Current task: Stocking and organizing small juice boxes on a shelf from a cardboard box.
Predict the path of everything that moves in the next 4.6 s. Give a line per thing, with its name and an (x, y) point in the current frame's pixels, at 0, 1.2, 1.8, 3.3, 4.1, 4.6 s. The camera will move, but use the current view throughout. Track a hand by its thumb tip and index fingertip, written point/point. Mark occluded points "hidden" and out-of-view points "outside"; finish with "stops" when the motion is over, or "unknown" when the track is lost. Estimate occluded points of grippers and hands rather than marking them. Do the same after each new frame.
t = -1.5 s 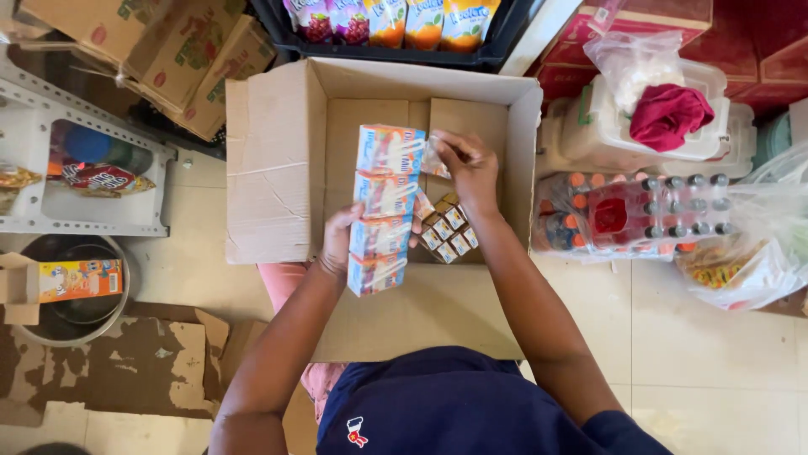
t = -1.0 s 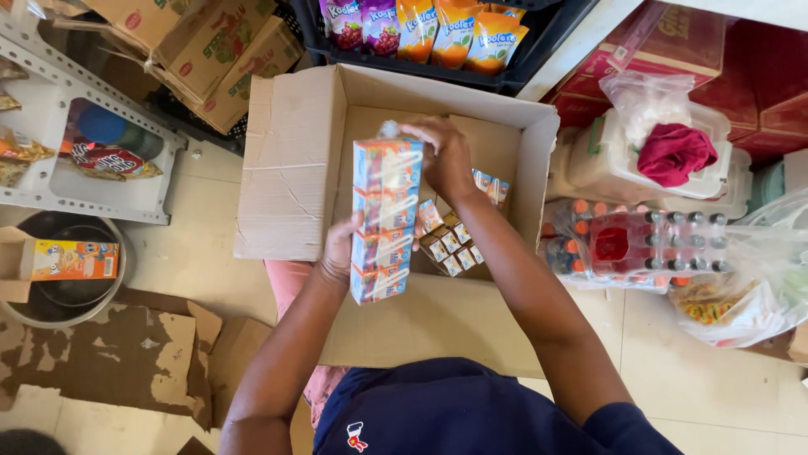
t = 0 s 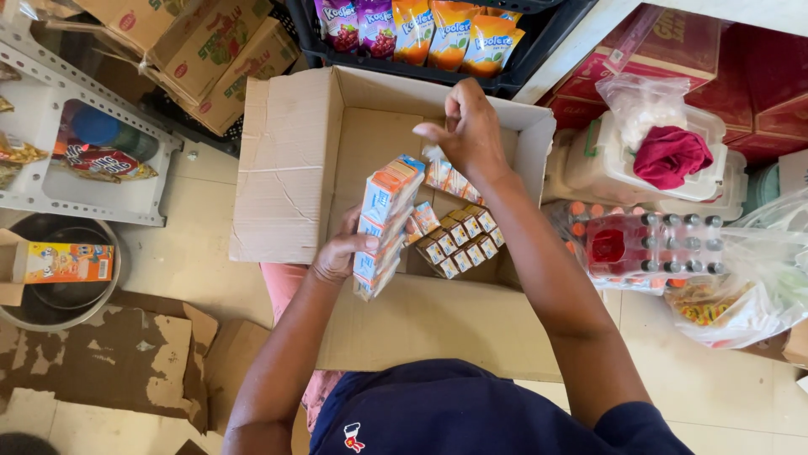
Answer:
orange and blue Dutch Mill drink multipack: (386, 225) (425, 222) (437, 230) (437, 228) (448, 237) (455, 273)
left hand: (371, 245)/(402, 201) (424, 257)/(414, 182) (427, 259)/(430, 194) (435, 259)/(429, 197) (439, 265)/(453, 207) (437, 310)/(468, 234)
right hand: (419, 125)/(454, 115) (471, 252)/(478, 234) (471, 264)/(492, 248) (507, 284)/(528, 298) (479, 249)/(493, 249) (491, 280)/(480, 262)

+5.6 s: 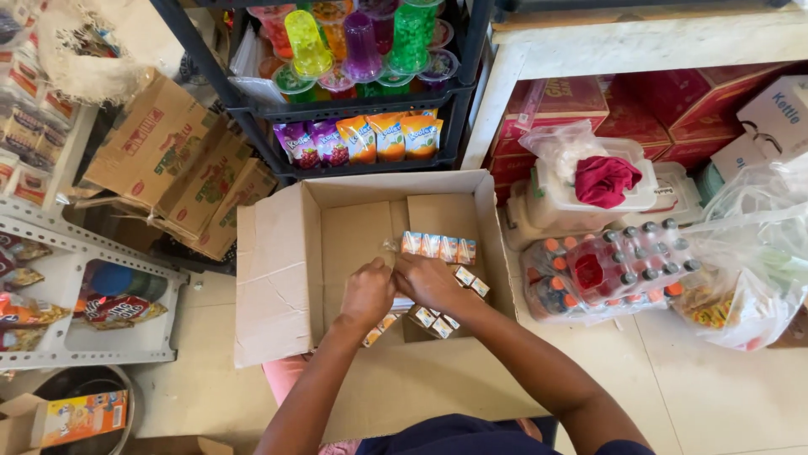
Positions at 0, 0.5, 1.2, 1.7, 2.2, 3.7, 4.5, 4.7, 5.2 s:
orange and blue Dutch Mill drink multipack: (399, 297) (391, 295) (387, 252) (391, 301) (403, 294) (412, 305) (421, 302) (429, 278) (420, 254)
left hand: (390, 278)/(385, 282) (382, 278)/(378, 279) (386, 268)/(374, 238) (389, 292)/(379, 291) (390, 300)/(383, 296) (394, 302)/(392, 305) (425, 330)/(418, 336) (442, 364)/(426, 366) (411, 265)/(394, 281)
right hand: (394, 278)/(402, 274) (388, 268)/(394, 268) (397, 243)/(401, 241) (394, 288)/(397, 285) (406, 293)/(407, 289) (413, 297)/(408, 294) (434, 276)/(440, 278) (448, 259)/(452, 262) (440, 243)/(443, 242)

